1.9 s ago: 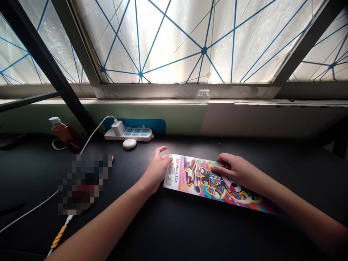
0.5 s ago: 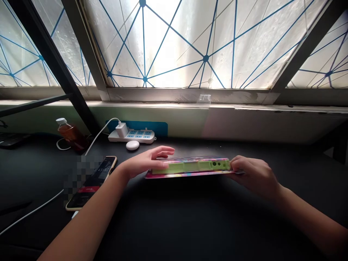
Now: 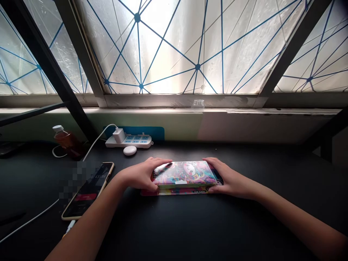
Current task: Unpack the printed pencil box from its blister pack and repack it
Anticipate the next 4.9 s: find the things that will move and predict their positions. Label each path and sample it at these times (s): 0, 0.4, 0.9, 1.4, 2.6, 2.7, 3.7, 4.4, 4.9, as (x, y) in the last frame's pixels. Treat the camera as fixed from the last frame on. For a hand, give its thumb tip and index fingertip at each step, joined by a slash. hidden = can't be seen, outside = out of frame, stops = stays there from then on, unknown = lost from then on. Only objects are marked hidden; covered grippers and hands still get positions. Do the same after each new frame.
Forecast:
colorful printed pencil box: (185, 175) (186, 172) (190, 172) (190, 170) hidden hidden (181, 172) (177, 166) (177, 166)
printed cardboard backing card: (182, 191) (184, 186) (185, 154) (187, 152) (182, 171) (184, 171) (229, 171) (202, 185) (175, 200)
clear plastic blister tray: (186, 173) (187, 170) (188, 171) (189, 170) hidden hidden (176, 174) (172, 169) (178, 166)
left hand: (154, 188)/(172, 162) (171, 187)/(172, 157) (175, 187)/(171, 158) (174, 179)/(178, 148) (181, 190)/(181, 157) (182, 192)/(180, 157) (178, 175)/(177, 160) (168, 168)/(168, 155) (174, 166)/(172, 155)
right hand: (209, 190)/(201, 161) (207, 189)/(203, 161) (210, 189)/(207, 156) (212, 170)/(218, 146) (174, 219)/(160, 177) (178, 215)/(164, 175) (221, 184)/(208, 172) unknown

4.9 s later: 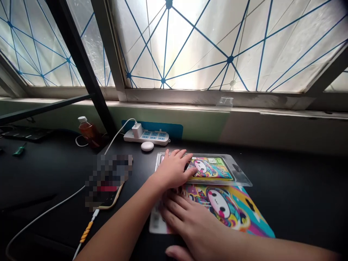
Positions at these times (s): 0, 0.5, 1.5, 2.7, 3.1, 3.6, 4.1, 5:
colorful printed pencil box: (198, 167) (198, 167) (196, 168) (199, 210) (204, 209) (199, 206) stops
printed cardboard backing card: (209, 209) (206, 210) (223, 228) stops
left hand: (197, 169)/(193, 156) (195, 168)/(194, 161) (195, 167)/(188, 157) (174, 227)/(167, 185) (171, 223)/(155, 175) (172, 216)/(160, 186) (175, 226)/(169, 194) (175, 226)/(167, 186)
right hand: (169, 253)/(159, 211) (185, 199)/(185, 199) (202, 178)/(203, 160) (214, 237)/(207, 207) (225, 175)/(224, 174) (238, 218)/(226, 172) (242, 202)/(229, 188) (207, 209)/(201, 194)

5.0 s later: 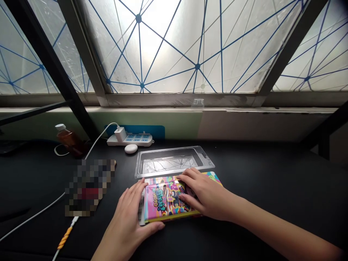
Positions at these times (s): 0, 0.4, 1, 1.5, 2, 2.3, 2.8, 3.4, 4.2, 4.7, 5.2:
colorful printed pencil box: (179, 198) (180, 199) (180, 199) (178, 196) (180, 195) (180, 194) (181, 193) (174, 156) (170, 159) (172, 157) (166, 166)
printed cardboard backing card: (182, 199) (182, 199) (182, 199) (182, 199) (182, 199) (182, 199) (182, 199) (182, 199) (182, 199) (187, 200) (219, 186)
clear plastic blister tray: (173, 161) (173, 161) (173, 161) (173, 161) (173, 161) (173, 161) (173, 161) (173, 161) (173, 161) (174, 159) (165, 166)
left hand: (155, 217)/(147, 182) (154, 220)/(146, 183) (156, 220)/(147, 181) (158, 212)/(147, 180) (147, 212)/(144, 181) (153, 211)/(145, 180) (153, 209)/(145, 181) (154, 167)/(143, 149) (145, 164)/(143, 153) (172, 157)/(168, 146) (169, 159)/(167, 162)
right hand: (180, 196)/(176, 184) (180, 191)/(179, 185) (180, 189)/(179, 182) (199, 202)/(196, 198) (235, 217)/(218, 192) (228, 197)/(212, 176) (220, 198)/(205, 172) (209, 160)/(204, 148) (189, 173)/(187, 164) (181, 185)/(186, 180) (208, 166)/(220, 168)

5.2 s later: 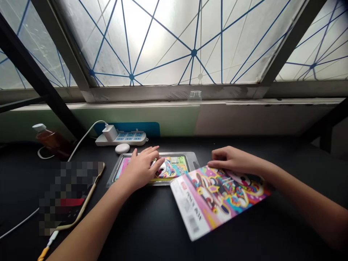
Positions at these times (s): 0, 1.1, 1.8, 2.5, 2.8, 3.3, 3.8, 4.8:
colorful printed pencil box: (160, 168) (160, 174) (139, 175) (156, 175) hidden hidden hidden (179, 164)
printed cardboard backing card: (220, 194) (232, 168) (208, 176) (200, 172) (187, 173) (186, 176) (186, 178) (161, 181)
clear plastic blister tray: (159, 169) (159, 176) (156, 180) (152, 182) hidden hidden hidden (179, 159)
left hand: (164, 160)/(162, 163) (166, 165)/(163, 165) (174, 163)/(174, 158) (136, 144)/(146, 147) (152, 148)/(156, 147) (152, 162)/(152, 160) (153, 155)/(154, 155) (147, 168)/(159, 149)
right hand: (207, 166)/(220, 168) (219, 152)/(233, 156) (197, 157)/(208, 165) (192, 152)/(195, 153) (174, 155)/(176, 152) (208, 150)/(210, 152) (204, 154)/(207, 160) (211, 169)/(220, 169)

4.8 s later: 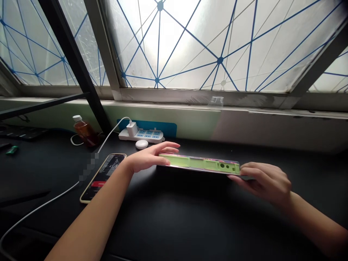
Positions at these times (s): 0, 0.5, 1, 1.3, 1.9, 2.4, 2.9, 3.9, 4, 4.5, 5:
colorful printed pencil box: (199, 165) (200, 169) (201, 170) (201, 163) (203, 161) (196, 170) hidden hidden hidden hidden (190, 179)
printed cardboard backing card: (197, 172) (196, 184) (199, 186) (200, 179) (203, 146) (196, 158) (200, 171) (204, 175) (211, 174) (221, 176) (244, 178)
clear plastic blister tray: (199, 159) (201, 167) (202, 168) (202, 163) (204, 161) hidden hidden hidden hidden hidden (185, 177)
left hand: (171, 163)/(181, 148) (174, 184)/(184, 155) (182, 184)/(188, 156) (190, 176)/(189, 151) (187, 165)/(182, 146) (187, 174)/(186, 163) (189, 192)/(189, 156) (197, 198)/(190, 156) (199, 197)/(192, 155) (201, 199)/(190, 155) (200, 197)/(195, 161)
right hand: (231, 174)/(240, 175) (221, 181)/(216, 159) (224, 185)/(218, 157) (219, 181)/(221, 153) (223, 179)/(232, 152) (220, 172)/(214, 164) (214, 193)/(202, 181) (215, 203)/(213, 182) (206, 214)/(197, 176) (214, 213)/(206, 175) (209, 196)/(206, 168)

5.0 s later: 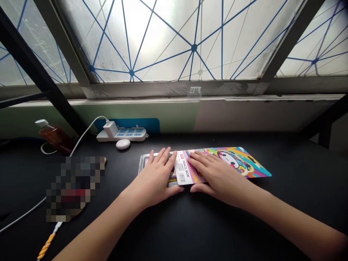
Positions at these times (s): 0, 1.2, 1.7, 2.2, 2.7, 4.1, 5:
colorful printed pencil box: (172, 174) (168, 162) (159, 159) (165, 155) (170, 156) (173, 156) (173, 150)
printed cardboard backing card: (222, 165) (231, 161) (248, 151) (186, 199) (183, 191) stops
clear plastic blister tray: (167, 173) (167, 164) (161, 160) (167, 156) (173, 156) (173, 163) (173, 163)
left hand: (182, 189)/(177, 155) (180, 179)/(176, 154) (171, 166)/(171, 151) (159, 148)/(166, 147) (163, 156)/(167, 152) (165, 157)/(166, 153) (159, 155)/(152, 142)
right hand: (191, 187)/(188, 160) (206, 167)/(186, 161) (227, 154)/(198, 147) outside/(140, 211) (145, 222)/(135, 195) (183, 156)/(184, 150) (186, 153)/(187, 142)

